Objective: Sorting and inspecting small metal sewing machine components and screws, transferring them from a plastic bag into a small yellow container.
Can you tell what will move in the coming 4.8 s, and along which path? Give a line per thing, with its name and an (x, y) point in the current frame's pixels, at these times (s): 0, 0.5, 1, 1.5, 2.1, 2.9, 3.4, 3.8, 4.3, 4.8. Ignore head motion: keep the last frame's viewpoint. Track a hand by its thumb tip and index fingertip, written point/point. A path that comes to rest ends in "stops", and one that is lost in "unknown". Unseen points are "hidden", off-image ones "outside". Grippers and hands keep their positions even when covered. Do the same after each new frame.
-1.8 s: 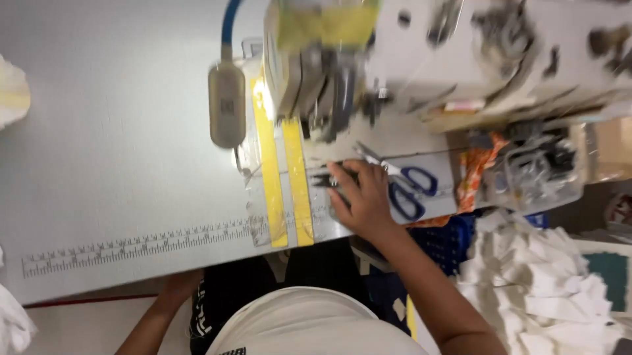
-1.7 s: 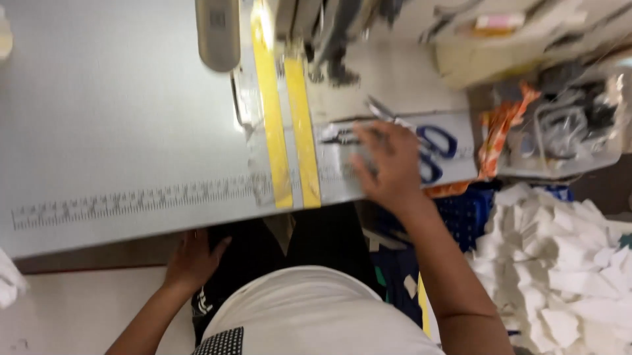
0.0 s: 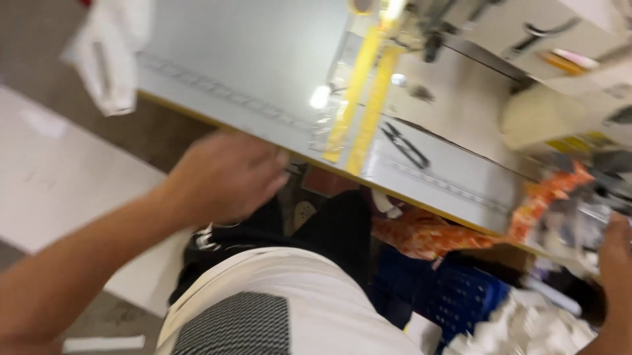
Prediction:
black thread snips: (406, 146) (423, 152) (474, 169) stops
white plastic bag: (111, 39) outside (201, 40) (223, 61) (175, 27) (203, 7) outside (246, 1) (233, 17) outside
left hand: (282, 179)/(278, 168) (168, 10)/outside (214, 10)/(207, 21) (223, 61)/(227, 56) outside/(120, 0) (121, 47)/outside (111, 8)/outside outside outside outside
right hand: (599, 220)/(606, 258) (450, 160)/(443, 150) (310, 119)/(311, 96) (265, 80)/(258, 56) (271, 115)/(276, 103) (186, 104)/(198, 87) (199, 21)/outside (221, 59)/outside (240, 31)/outside (237, 32)/outside

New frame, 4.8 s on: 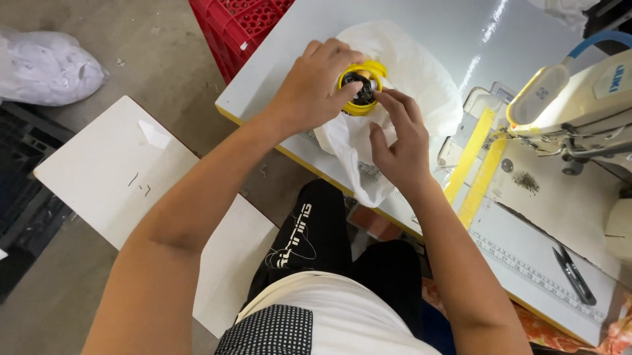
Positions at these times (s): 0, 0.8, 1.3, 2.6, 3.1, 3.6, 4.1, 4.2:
white plastic bag: (390, 99) (395, 115) stops
small yellow container: (359, 90) (360, 118) (359, 120) (369, 115) (358, 109) (356, 114) (363, 123) (363, 122)
round metal bobbin case: hidden hidden (378, 129) (411, 114) (407, 134) (405, 129) hidden hidden
left hand: (357, 77)/(364, 60) (363, 128)/(371, 118) (363, 132)/(367, 122) (371, 129)/(372, 118) (363, 125)/(366, 112) (369, 117)/(375, 109) (367, 109)/(372, 107) (367, 100)/(370, 97)
right hand: (379, 123)/(378, 92) (395, 142)/(388, 123) (386, 139)/(387, 129) (429, 111)/(416, 109) (387, 131)/(382, 123) (383, 128)/(388, 118) (376, 130)/(384, 116) (374, 127)/(382, 117)

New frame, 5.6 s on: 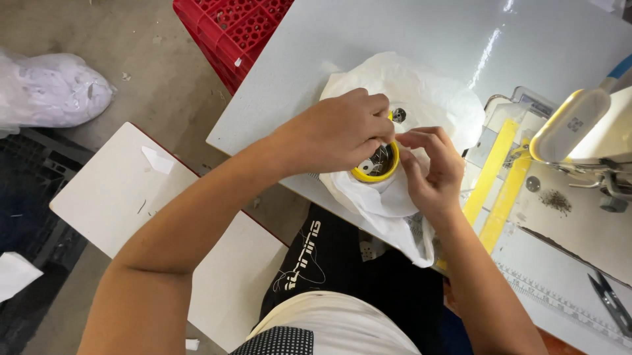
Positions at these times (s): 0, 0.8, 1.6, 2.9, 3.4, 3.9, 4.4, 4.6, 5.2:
small yellow container: (374, 161) (374, 155) (368, 159) (370, 154) (370, 156) (371, 174) (363, 175) (375, 179) (415, 132)
left hand: (379, 136)/(389, 139) (386, 98)/(387, 97) (365, 161)/(362, 148) (373, 102)/(365, 101) (355, 164)/(355, 149) (343, 161)/(353, 156) (359, 123)/(357, 115) (359, 121)/(356, 111) (359, 130)/(364, 122)
right hand: (403, 145)/(401, 137) (396, 174)/(405, 129) (376, 182)/(383, 134) (475, 272)/(492, 279) (355, 187)/(370, 130) (347, 194)/(388, 151) (346, 204)/(368, 145) (353, 207)/(386, 150) (396, 147)/(428, 107)

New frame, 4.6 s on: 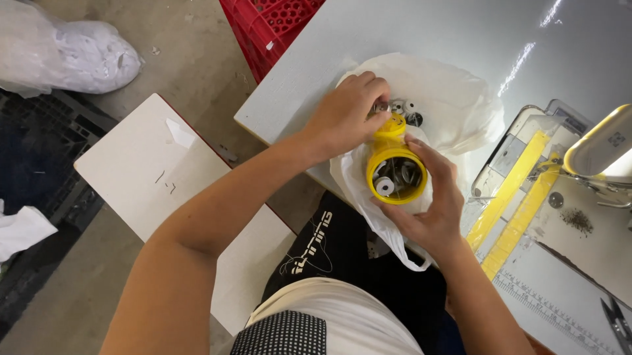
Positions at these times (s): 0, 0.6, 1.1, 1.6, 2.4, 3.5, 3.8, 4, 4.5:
small yellow container: (396, 176) (441, 134) (432, 113) (424, 107) (462, 130) (457, 137) stops
metal presser foot: hidden hidden hidden hidden hidden (459, 98) (456, 101) (452, 104) (452, 86)
left hand: (387, 117)/(385, 107) (386, 126)/(391, 118) (382, 147)/(392, 132) (393, 137)/(396, 129) (412, 124)/(414, 104) (470, 105)/(478, 94) (466, 105)/(460, 102) (461, 109)/(456, 104) (459, 81)/(462, 70)
right hand: (373, 199)/(413, 146) (421, 146)/(461, 109) (415, 136)/(448, 86) (419, 132)/(432, 83) (433, 146)/(480, 103) (439, 149)/(489, 109) stops

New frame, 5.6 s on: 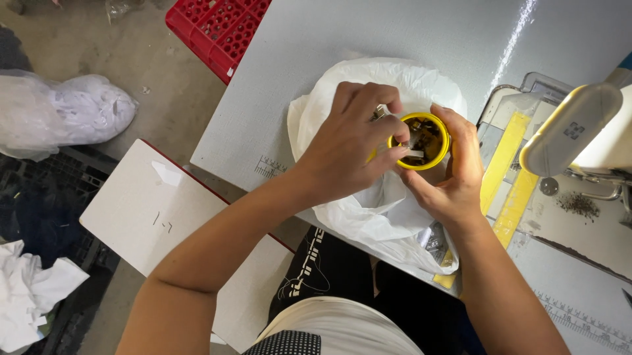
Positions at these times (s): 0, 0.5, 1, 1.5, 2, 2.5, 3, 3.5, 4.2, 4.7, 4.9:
small yellow container: (420, 141) (417, 141) (429, 132) (432, 132) (430, 134) (428, 136) (428, 136) (440, 134) (428, 142) stops
flat forked metal piece: (413, 154) (386, 166) (457, 156) (458, 161) (447, 172) (440, 176) (439, 176) hidden hidden hidden hidden
left hand: (399, 145)/(396, 141) (391, 172)/(409, 170) (434, 190)/(438, 181) (440, 195)/(434, 184) (432, 199)/(423, 194) (427, 211)/(425, 205) (428, 197)/(434, 199) (390, 129)/(400, 122) (414, 146)/(407, 132) (392, 127)/(389, 121) (380, 118)/(377, 114)
right hand: (400, 164)/(437, 113) (399, 161)/(439, 110) (414, 150)/(451, 105) (416, 154)/(454, 105) (410, 164)/(451, 107) (409, 165)/(447, 108) (413, 176)/(445, 109) (410, 148)/(465, 103) (402, 155)/(448, 112) (404, 161)/(451, 111) (405, 161)/(452, 110)

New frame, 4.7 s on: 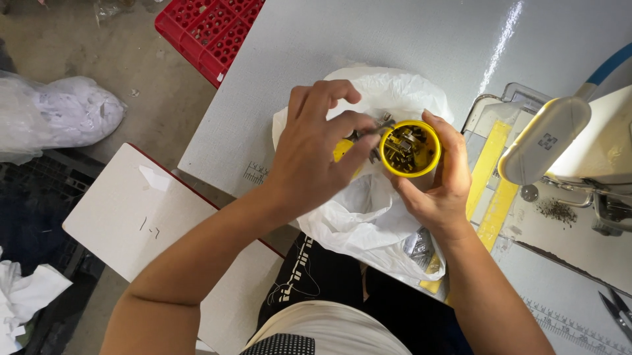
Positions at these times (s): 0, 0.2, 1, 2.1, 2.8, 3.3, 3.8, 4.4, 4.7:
left hand: (375, 137)/(373, 131) (365, 126)/(363, 123) (402, 140)/(401, 140) (373, 128)/(368, 127) (402, 152)/(400, 145) (399, 140)/(389, 144) (402, 138)/(389, 138) (374, 122)/(376, 122) (370, 118)/(375, 123)

